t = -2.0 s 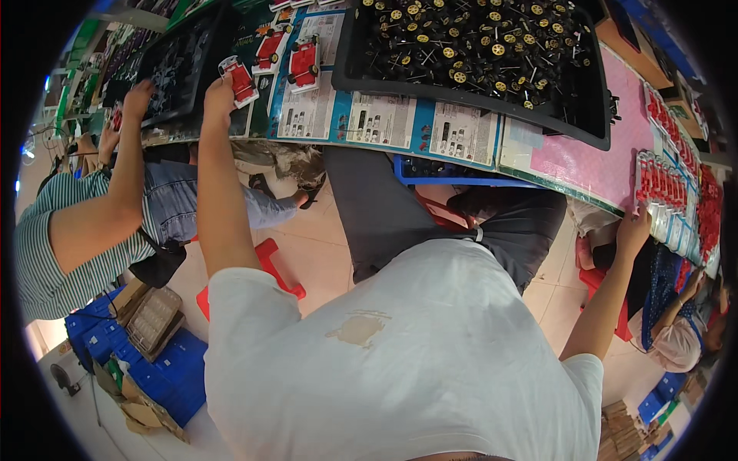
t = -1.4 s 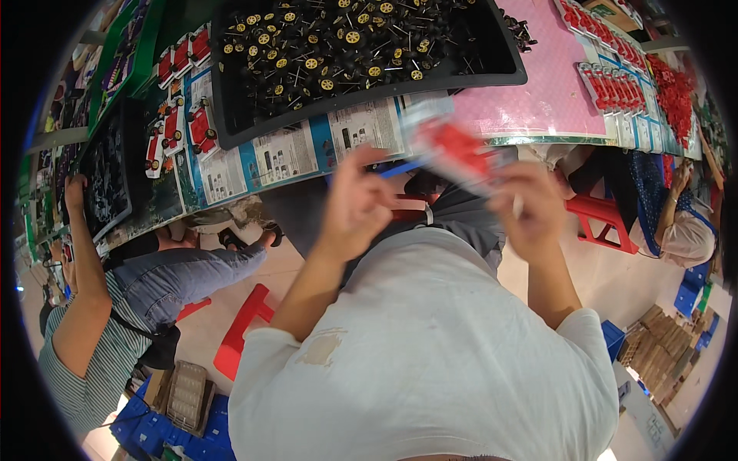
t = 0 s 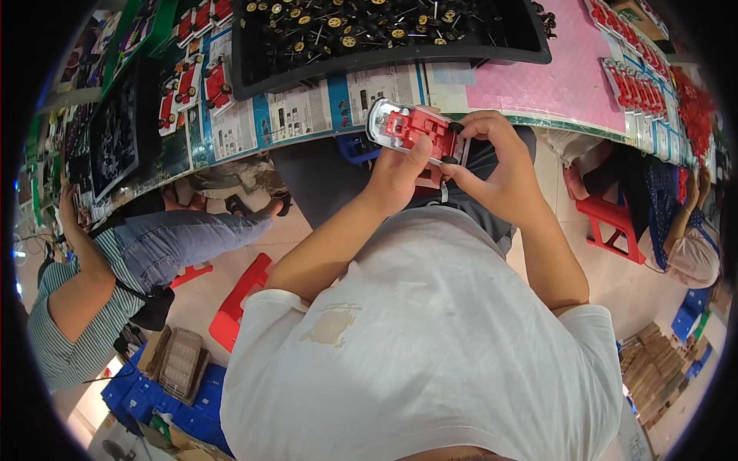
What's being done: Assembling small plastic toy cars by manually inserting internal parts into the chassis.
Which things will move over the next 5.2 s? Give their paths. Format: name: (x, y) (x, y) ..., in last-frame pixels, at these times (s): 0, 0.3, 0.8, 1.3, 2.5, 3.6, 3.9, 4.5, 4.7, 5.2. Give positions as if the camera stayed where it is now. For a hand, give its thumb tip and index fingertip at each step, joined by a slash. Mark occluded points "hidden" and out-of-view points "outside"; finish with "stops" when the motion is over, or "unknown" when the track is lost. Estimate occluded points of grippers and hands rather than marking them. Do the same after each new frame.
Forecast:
red and white toy car chassis: (416, 131) (407, 145) (411, 145) (409, 142) (356, 156) (180, 101) (168, 111) stops
red and white toy car chassis: (615, 84) (615, 84) (615, 84) (615, 84) (615, 84) (621, 96) (619, 97) (394, 130) (409, 148) (424, 144)
black wheel axle: (453, 143) (442, 154) (443, 155) (440, 152) (381, 170) hidden hidden hidden hidden hidden
wheel axle with yellow hubs: hidden hidden hidden outside (328, 140) hidden hidden hidden hidden hidden
black wheel axle: hidden hidden hidden hidden hidden hidden hidden hidden (547, 27) (559, 44)
left hand: (418, 136)/(436, 118) (411, 146)/(428, 128) (417, 146)/(437, 133) (412, 140)/(433, 133) (346, 157)/(356, 136) (165, 105)/(168, 114) (171, 136)/(153, 146) (396, 133)/(405, 119) (407, 144)/(416, 134) (429, 149)/(436, 134)
right hand: (452, 170)/(470, 137) (469, 148)/(486, 108) (485, 18)/(475, 6) (495, 15)/outside (517, 92)/(517, 89) (625, 119)/(627, 118) (626, 135)/(624, 136) (559, 76)/(561, 68) (553, 47)/(557, 36) (561, 54)/(566, 48)

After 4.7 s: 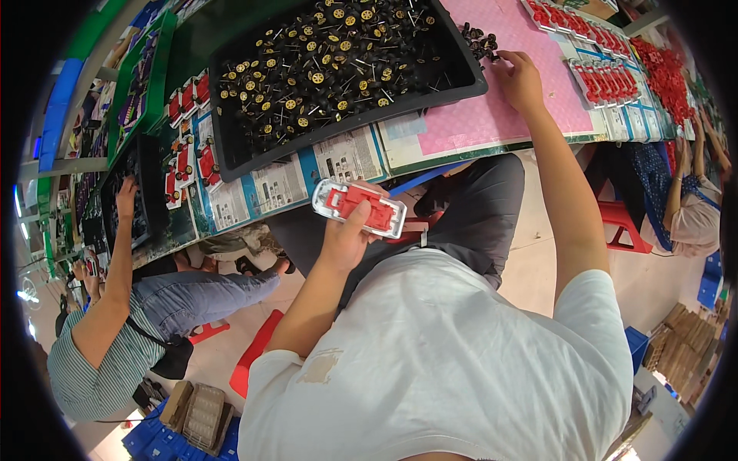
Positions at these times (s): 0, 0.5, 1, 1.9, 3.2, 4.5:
red and white toy car chassis: (360, 209) (374, 202) (388, 197) (363, 195) (372, 213) (202, 204)
black wheel axle: (491, 50) (504, 63) (449, 171) (398, 192) hidden (211, 213)
wheel axle with yellow hubs: hidden hidden hidden (420, 67) (359, 206) (194, 192)
left hand: (366, 203)/(376, 191) (387, 203)/(396, 186) (410, 202)/(413, 184) (385, 201)/(388, 179) (404, 224)/(406, 208) (190, 198)/(201, 200)
right hand: (501, 68)/(503, 55) (509, 73)/(513, 65) (455, 191)/(473, 162) (420, 73)/(424, 58) (362, 195)/(369, 185) (582, 111)/(596, 101)

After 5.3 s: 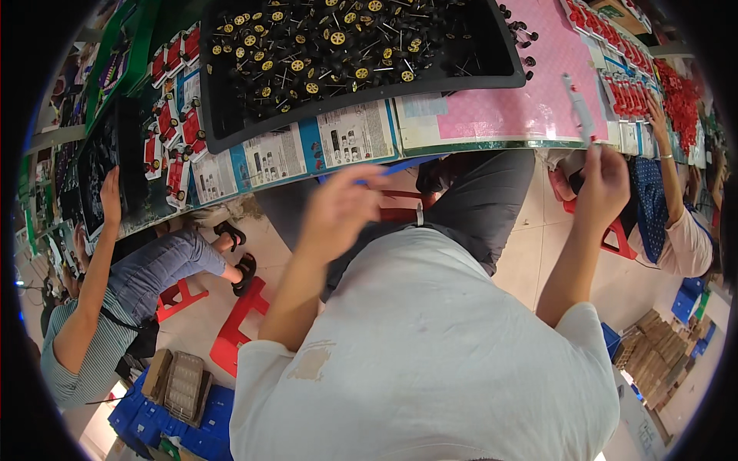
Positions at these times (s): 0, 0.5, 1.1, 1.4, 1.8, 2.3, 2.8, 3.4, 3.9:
red and white toy car chassis: (580, 109) (406, 191) (398, 190) (373, 199) (359, 203) (376, 199) (375, 218) (380, 214) (347, 215)
black wheel axle: (529, 68) (531, 66) (438, 172) (422, 180) (414, 181) hidden hidden hidden (402, 208)
wheel axle with yellow hubs: hidden hidden hidden hidden hidden (378, 193) (379, 207) (378, 206) (347, 179)
left hand: (363, 196)/(372, 167) (410, 198)/(414, 157) (427, 193)/(416, 152) (416, 201)/(405, 162) (410, 201)/(399, 167) (424, 221)/(425, 185) (428, 235)/(413, 184) (424, 236)/(411, 184) (379, 212)/(381, 165)
right hand: (593, 149)/(598, 147) (535, 81)/(532, 67) (438, 199)/(451, 180) (455, 128)/(466, 108) (458, 43)/(462, 39) (376, 181)/(382, 165) (386, 230)/(379, 184) (384, 231)/(379, 186) (414, 192)/(417, 151)

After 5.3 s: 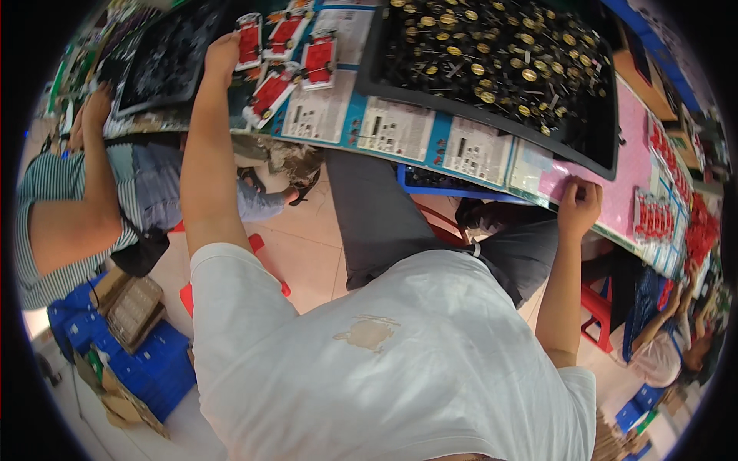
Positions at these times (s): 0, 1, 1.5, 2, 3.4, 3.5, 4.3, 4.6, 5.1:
red and white toy car chassis: (640, 213) (565, 230) (516, 224) (529, 207) (499, 208) (499, 209) (494, 210) (497, 208) (493, 213)
black wheel axle: hidden hidden (603, 131) (562, 220) (500, 206) (500, 207) (535, 214) (515, 223) (505, 224)
left hand: (232, 36)/(237, 38) (522, 249)/(525, 196) (500, 230)/(504, 200) (527, 213)/(529, 196) (504, 241)/(515, 205) (505, 241)/(515, 206) (504, 222)/(501, 204) (505, 220)/(503, 200) (497, 219)/(497, 202)
right hand: (575, 178)/(576, 181) (577, 262)/(588, 256) (604, 142)/(607, 131) (552, 236)/(568, 229) (484, 227)/(511, 182) (485, 229)/(511, 184) (516, 238)/(546, 195) (499, 245)/(525, 202) (557, 112)/(561, 92)

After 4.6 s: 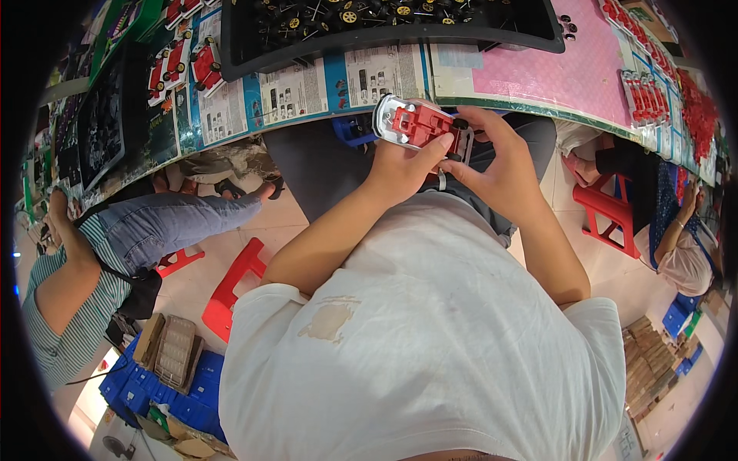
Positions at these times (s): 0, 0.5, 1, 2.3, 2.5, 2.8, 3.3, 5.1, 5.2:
red and white toy car chassis: (422, 128) (418, 135) (411, 129) (319, 139) (226, 126) (210, 58) (202, 50) stops
red and white toy car chassis: (632, 97) (632, 97) (632, 97) (632, 97) (632, 97) (632, 97) (618, 97) (459, 155) (456, 159)
black wheel axle: (458, 139) (451, 144) (444, 137) (349, 149) (247, 135) hidden hidden hidden hidden
wheel axle with yellow hubs: hidden outside outside (295, 124) (208, 115) hidden hidden hidden hidden
left hand: (446, 140)/(440, 118) (436, 141)/(434, 123) (433, 133)/(433, 119) (324, 142)/(309, 117) (218, 126)/(220, 115) (201, 51)/(206, 58) (194, 59)/(199, 72) (486, 192)/(483, 173) (477, 197)/(482, 176)
right hand: (448, 169)/(462, 111) (471, 5)/outside outside (486, 120)/(495, 98) (584, 109)/(594, 103) (601, 119)/(615, 112) (615, 125)/(621, 118) (478, 166)/(478, 129) (479, 170)/(475, 136)

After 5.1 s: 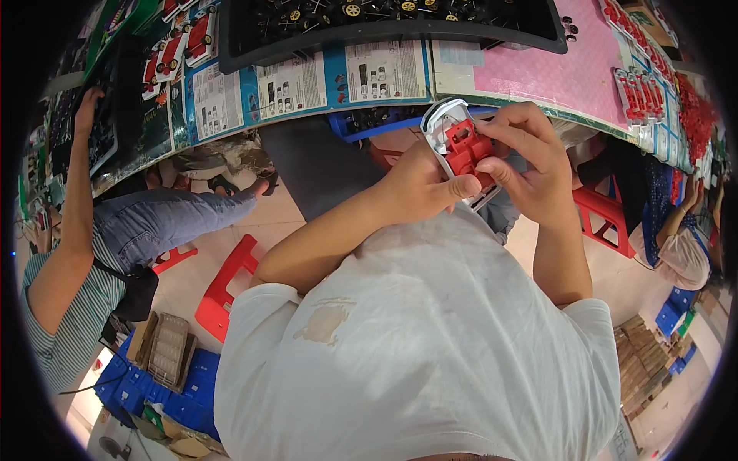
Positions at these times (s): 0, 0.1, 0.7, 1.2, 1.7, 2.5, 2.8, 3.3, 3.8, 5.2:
red and white toy car chassis: (464, 152) (459, 156) (466, 166) (437, 138) (455, 126) (417, 92) (411, 83) (414, 91) (448, 97) (405, 124)
black wheel axle: hidden hidden hidden (571, 30) (581, 27) (450, 120) (440, 115) (443, 116) (467, 137) hidden
wheel axle with yellow hubs: hidden hidden hidden hidden hidden hidden hidden (510, 13) (437, 80) (401, 105)
left hand: (489, 190)/(485, 170) (481, 195)/(483, 174) (491, 212)/(491, 172) (438, 142)/(451, 131) (442, 126)/(459, 120) (431, 100)/(443, 100) (421, 92)/(434, 94) (424, 93)/(434, 100) (462, 104)/(465, 105) (433, 142)/(436, 126)
right hand: (480, 163)/(481, 126) (481, 167)/(477, 132) (477, 149)/(481, 136) (564, 64)/(567, 63) (581, 33)/(593, 19) (516, 91)/(534, 68) (512, 14)/outside (515, 5)/outside (463, 82)/(466, 72) (395, 132)/(412, 83)

